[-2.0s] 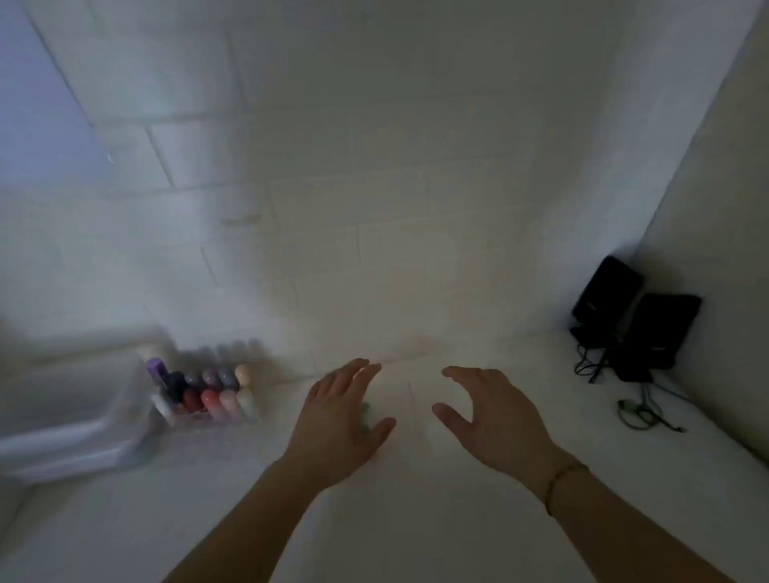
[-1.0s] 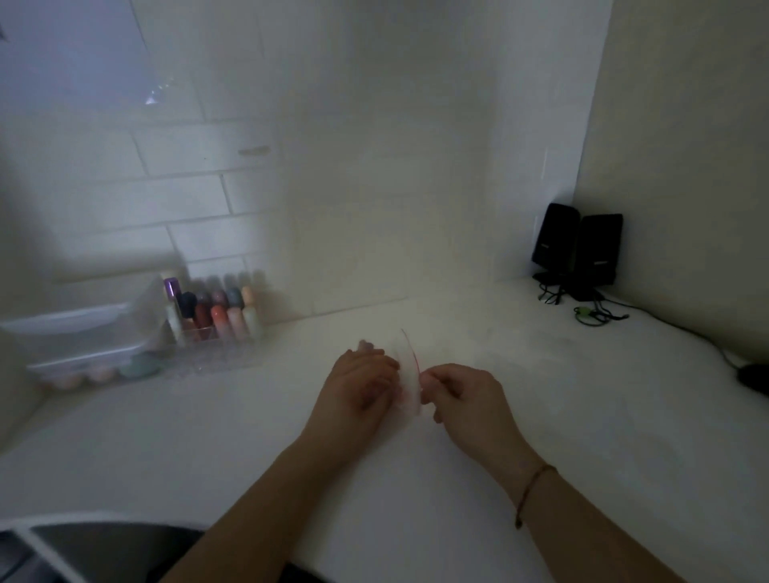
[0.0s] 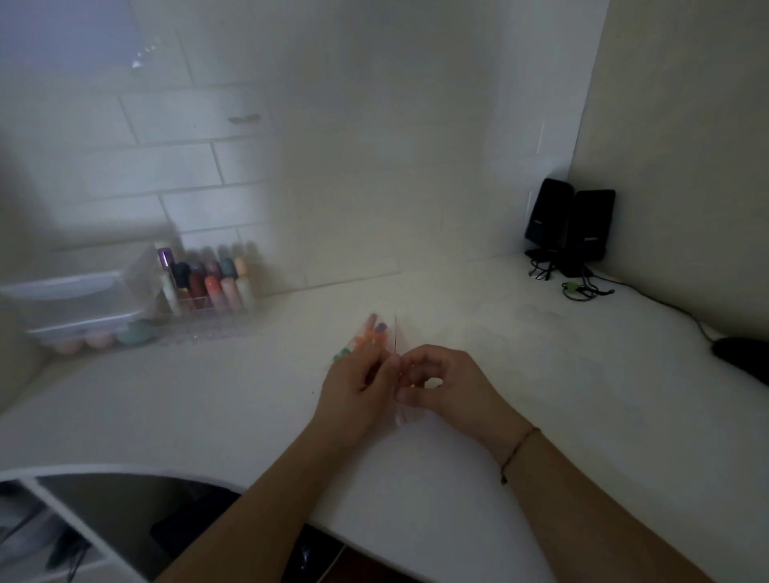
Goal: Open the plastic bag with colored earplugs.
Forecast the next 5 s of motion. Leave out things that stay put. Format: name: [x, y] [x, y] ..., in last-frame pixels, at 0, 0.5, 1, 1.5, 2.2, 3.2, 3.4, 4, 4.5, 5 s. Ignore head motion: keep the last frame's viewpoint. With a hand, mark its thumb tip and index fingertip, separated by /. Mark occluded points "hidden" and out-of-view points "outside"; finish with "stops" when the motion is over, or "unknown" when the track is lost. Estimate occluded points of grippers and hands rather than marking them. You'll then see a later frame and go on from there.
clear zip bag of colored earplugs: [379, 355] [378, 349] [383, 354] [385, 350] [378, 350] [377, 361] [389, 359] [395, 351] [401, 341] [395, 351]
left hand: [391, 356]/[388, 379] [397, 361]/[393, 379] [409, 371]/[410, 380] [403, 374]/[397, 390] [391, 369]/[376, 392] [361, 354]/[355, 375] [379, 358]/[370, 378] [369, 298]/[384, 305] [358, 303]/[365, 316] [344, 304]/[351, 311]
right hand: [395, 398]/[395, 373] [398, 369]/[401, 365] [415, 361]/[406, 378] [410, 374]/[412, 386] [398, 364]/[407, 385] [432, 357]/[447, 373] [424, 352]/[441, 348] [450, 340]/[425, 333] [463, 342]/[443, 330] [456, 346]/[440, 337]

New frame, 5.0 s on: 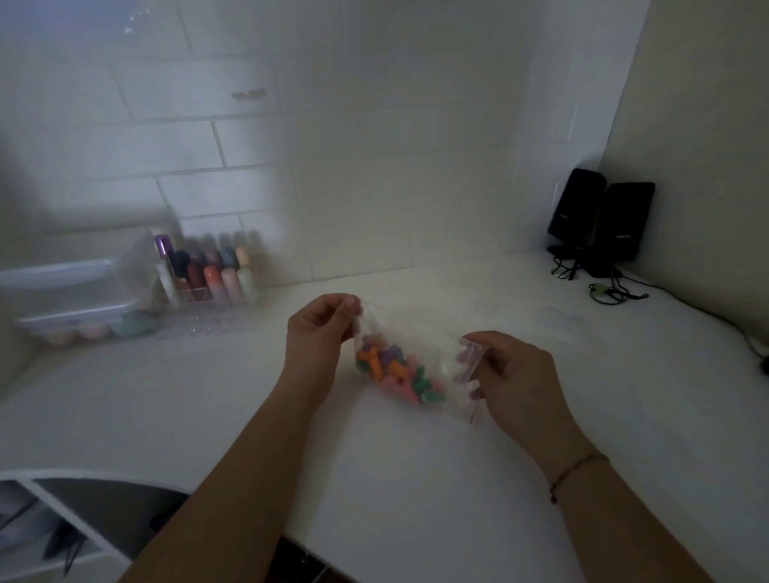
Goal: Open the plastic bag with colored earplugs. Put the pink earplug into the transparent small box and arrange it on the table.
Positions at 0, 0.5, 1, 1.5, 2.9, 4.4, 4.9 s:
clear zip bag of colored earplugs: [408, 369] [414, 355] [366, 340] [366, 340] [366, 340] [347, 352] [360, 359]
small transparent hinged box: hidden hidden [560, 332] [518, 353] [493, 336] [306, 298] [333, 298]
left hand: [352, 303]/[359, 311] [364, 317]/[372, 319] [389, 278]/[373, 268] [495, 335]/[498, 362] [483, 330]/[493, 318] [289, 283]/[312, 278] [310, 278]/[335, 274]
right hand: [474, 354]/[457, 344] [466, 365]/[460, 329] [540, 331]/[547, 329] [495, 360]/[497, 332] [509, 337]/[504, 339] [380, 351]/[352, 331] [369, 362]/[357, 347]

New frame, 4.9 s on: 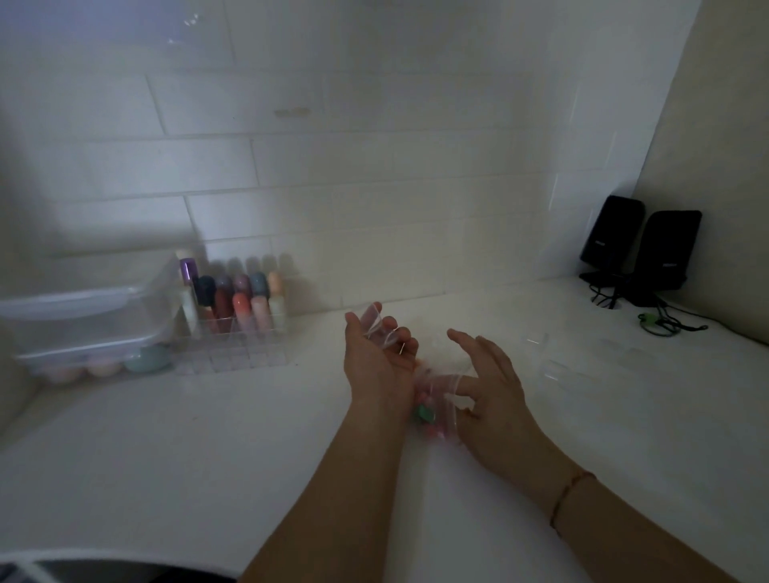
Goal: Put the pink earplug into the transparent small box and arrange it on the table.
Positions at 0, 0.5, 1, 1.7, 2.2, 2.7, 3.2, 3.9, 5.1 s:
clear zip bag of colored earplugs: [433, 405] [496, 408] [518, 430] [518, 430] [506, 423] [491, 417] stops
small transparent hinged box: [382, 331] [423, 316] [483, 335] [454, 332] [435, 333] [439, 335] [435, 334] [492, 343] [508, 365]
pink foam earplug: hidden [536, 412] [505, 335] [456, 343] [447, 348] [438, 354] [433, 351] [490, 351] [503, 362]
pink foam earplug: hidden hidden hidden hidden hidden hidden [523, 397] [499, 347] hidden
left hand: [358, 309]/[384, 305] [408, 287]/[442, 292] [471, 305]/[503, 311] [442, 307]/[476, 307] [454, 325]/[450, 311] [457, 337]/[458, 312] [453, 328]/[453, 313] [495, 315]/[517, 322] [525, 358]/[521, 296]
right hand: [429, 404]/[417, 388] [538, 419]/[537, 408] [497, 347]/[506, 342] [544, 327]/[548, 319] [534, 415]/[516, 396] [504, 395]/[501, 381] [520, 404]/[529, 402] [498, 346]/[507, 358] [517, 348]/[504, 361]

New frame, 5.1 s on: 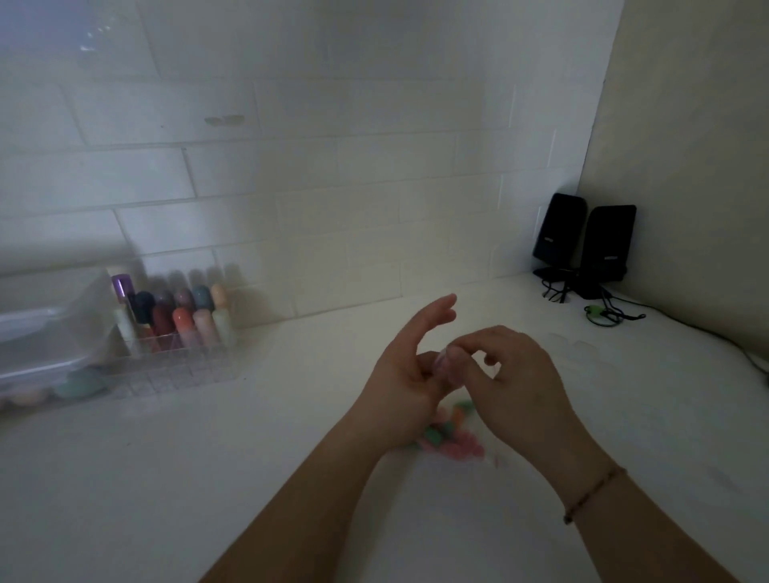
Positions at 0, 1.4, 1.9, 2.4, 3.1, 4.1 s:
small transparent hinged box: [445, 365] [388, 366] [515, 386] [497, 382] [472, 377] [472, 377]
small transparent hinged box: hidden hidden [583, 387] [526, 378] [442, 355] [452, 370]
pink foam earplug: [440, 363] [385, 365] [515, 388] [495, 383] [469, 378] [469, 378]
pink foam earplug: hidden [392, 367] [520, 392] [501, 385] [477, 377] [477, 377]
left hand: [461, 357]/[455, 297] [385, 375]/[399, 351] [501, 388]/[514, 364] [489, 379]/[478, 349] [438, 346]/[458, 343] [432, 337]/[486, 367]
right hand: [452, 349]/[441, 362] [463, 358]/[472, 328] [571, 395]/[563, 361] [517, 380]/[519, 360] [453, 367]/[455, 347] [476, 375]/[468, 358]

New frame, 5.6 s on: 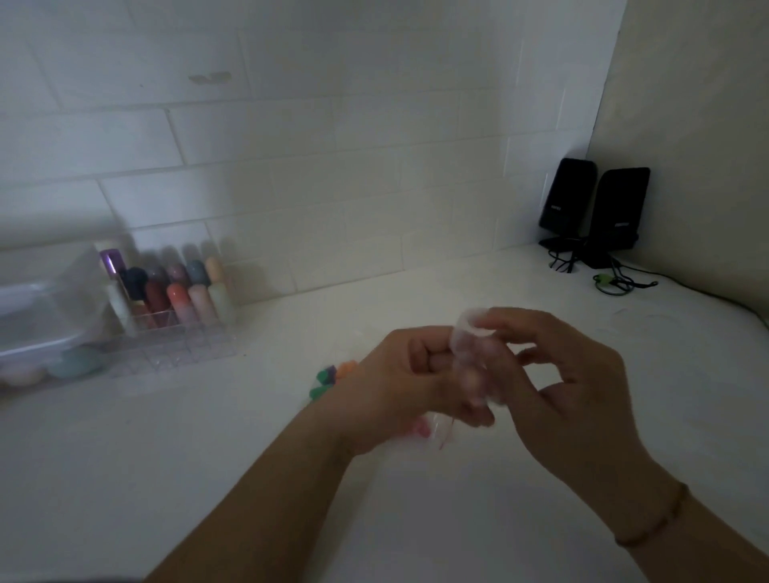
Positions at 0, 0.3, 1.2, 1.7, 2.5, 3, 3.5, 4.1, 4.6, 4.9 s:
clear zip bag of colored earplugs: [342, 382] [342, 382] [388, 418] [399, 418] [399, 418] [399, 418] [390, 417] [343, 389] stops
small transparent hinged box: [471, 343] [354, 316] [358, 320] [375, 319] [446, 372] [371, 307] [354, 317] [428, 343] [448, 355] [450, 366]
pink foam earplug: hidden [422, 429] [407, 444] [458, 387] [446, 377] [368, 318] [351, 327] [420, 353] [438, 366] [445, 369]
pink foam earplug: hidden hidden hidden hidden hidden hidden [423, 422] [494, 332] [452, 363] [455, 368]
left hand: [485, 383]/[498, 364] [358, 287]/[376, 296] [347, 282]/[382, 305] [360, 280]/[407, 307] [447, 328]/[486, 365] [354, 281]/[401, 290] [335, 289]/[376, 306] [411, 301]/[464, 333] [433, 310]/[486, 347] [452, 366]/[478, 329]
right hand: [496, 330]/[484, 318] [457, 407]/[460, 413] [390, 458]/[424, 452] [458, 396]/[475, 393] [447, 375]/[441, 366] [462, 425]/[473, 444] [420, 427]/[434, 425] [509, 343]/[483, 320] [443, 376]/[439, 351] [518, 310]/[495, 327]

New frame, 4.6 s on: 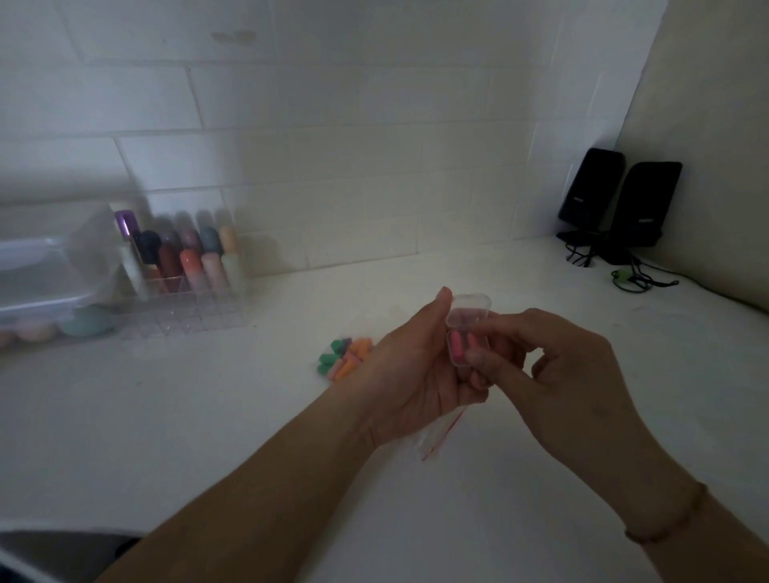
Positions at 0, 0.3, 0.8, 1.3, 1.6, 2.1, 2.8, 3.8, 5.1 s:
small transparent hinged box: [469, 335] [469, 347] [515, 322] [532, 356] [539, 335] [548, 332] [548, 332] hidden hidden
small transparent hinged box: hidden hidden hidden hidden hidden hidden [653, 426] [515, 324] [500, 335]
pink foam earplug: [457, 346] [463, 351] [507, 322] [527, 356] [537, 335] [542, 332] [542, 332] hidden hidden
pink foam earplug: [473, 344] [472, 351] [516, 322] [534, 357] [541, 348] [553, 333] [553, 333] hidden hidden
left hand: [453, 290]/[506, 331] [469, 348]/[497, 313] [488, 334]/[490, 260] [434, 308]/[449, 298] [432, 306]/[448, 301] [546, 420]/[546, 400] [569, 443]/[567, 432] [506, 307]/[538, 310] [511, 316]/[523, 333]
right hand: [461, 357]/[461, 330] [543, 295]/[519, 311] [517, 321]/[523, 303] [537, 343]/[540, 342] [536, 350]/[526, 322] [625, 374]/[623, 361] [623, 443]/[613, 402] [537, 340]/[544, 323] [534, 339]/[526, 327]

